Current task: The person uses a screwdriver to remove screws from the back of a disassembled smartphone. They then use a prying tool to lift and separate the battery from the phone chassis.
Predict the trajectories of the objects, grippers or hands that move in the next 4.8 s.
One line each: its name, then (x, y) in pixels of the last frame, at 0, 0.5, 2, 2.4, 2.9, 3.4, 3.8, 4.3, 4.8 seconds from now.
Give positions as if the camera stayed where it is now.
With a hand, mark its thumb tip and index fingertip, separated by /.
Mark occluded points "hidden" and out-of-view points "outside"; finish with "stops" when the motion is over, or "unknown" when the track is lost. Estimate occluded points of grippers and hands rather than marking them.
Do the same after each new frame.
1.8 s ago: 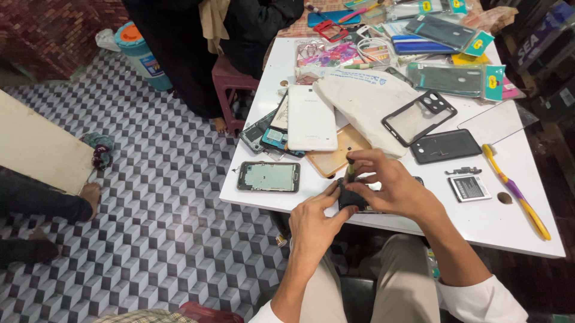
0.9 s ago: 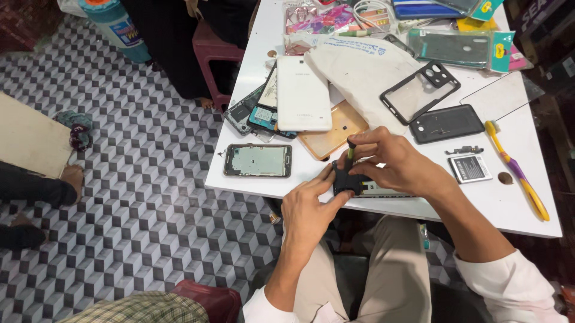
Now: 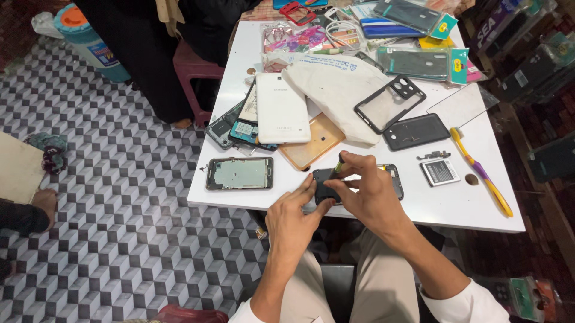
green and black precision screwdriver: (339, 169) (327, 158) (328, 164) (334, 166) (339, 159) (332, 162) (330, 164) (328, 165) (344, 159)
right hand: (330, 182)/(348, 152) (332, 173)/(330, 142) (327, 181)/(335, 148) (335, 180)/(346, 147) (347, 177)/(350, 143) (330, 183)/(338, 151) (335, 182)/(338, 154) (331, 186)/(341, 162) (334, 176)/(360, 146)

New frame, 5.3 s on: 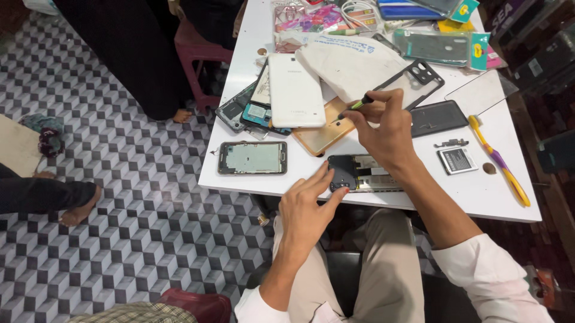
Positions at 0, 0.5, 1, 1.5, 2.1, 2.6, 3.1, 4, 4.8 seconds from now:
green and black precision screwdriver: (353, 109) (351, 110) (354, 107) (369, 98) (335, 104) (345, 113) stops
right hand: (349, 111)/(375, 97) (348, 114)/(371, 100) (351, 111)/(374, 96) (364, 103)/(381, 79) (337, 120)/(334, 115) (346, 135)/(347, 128) (361, 176)/(363, 172) (361, 189)/(361, 181) (376, 184)/(379, 186)

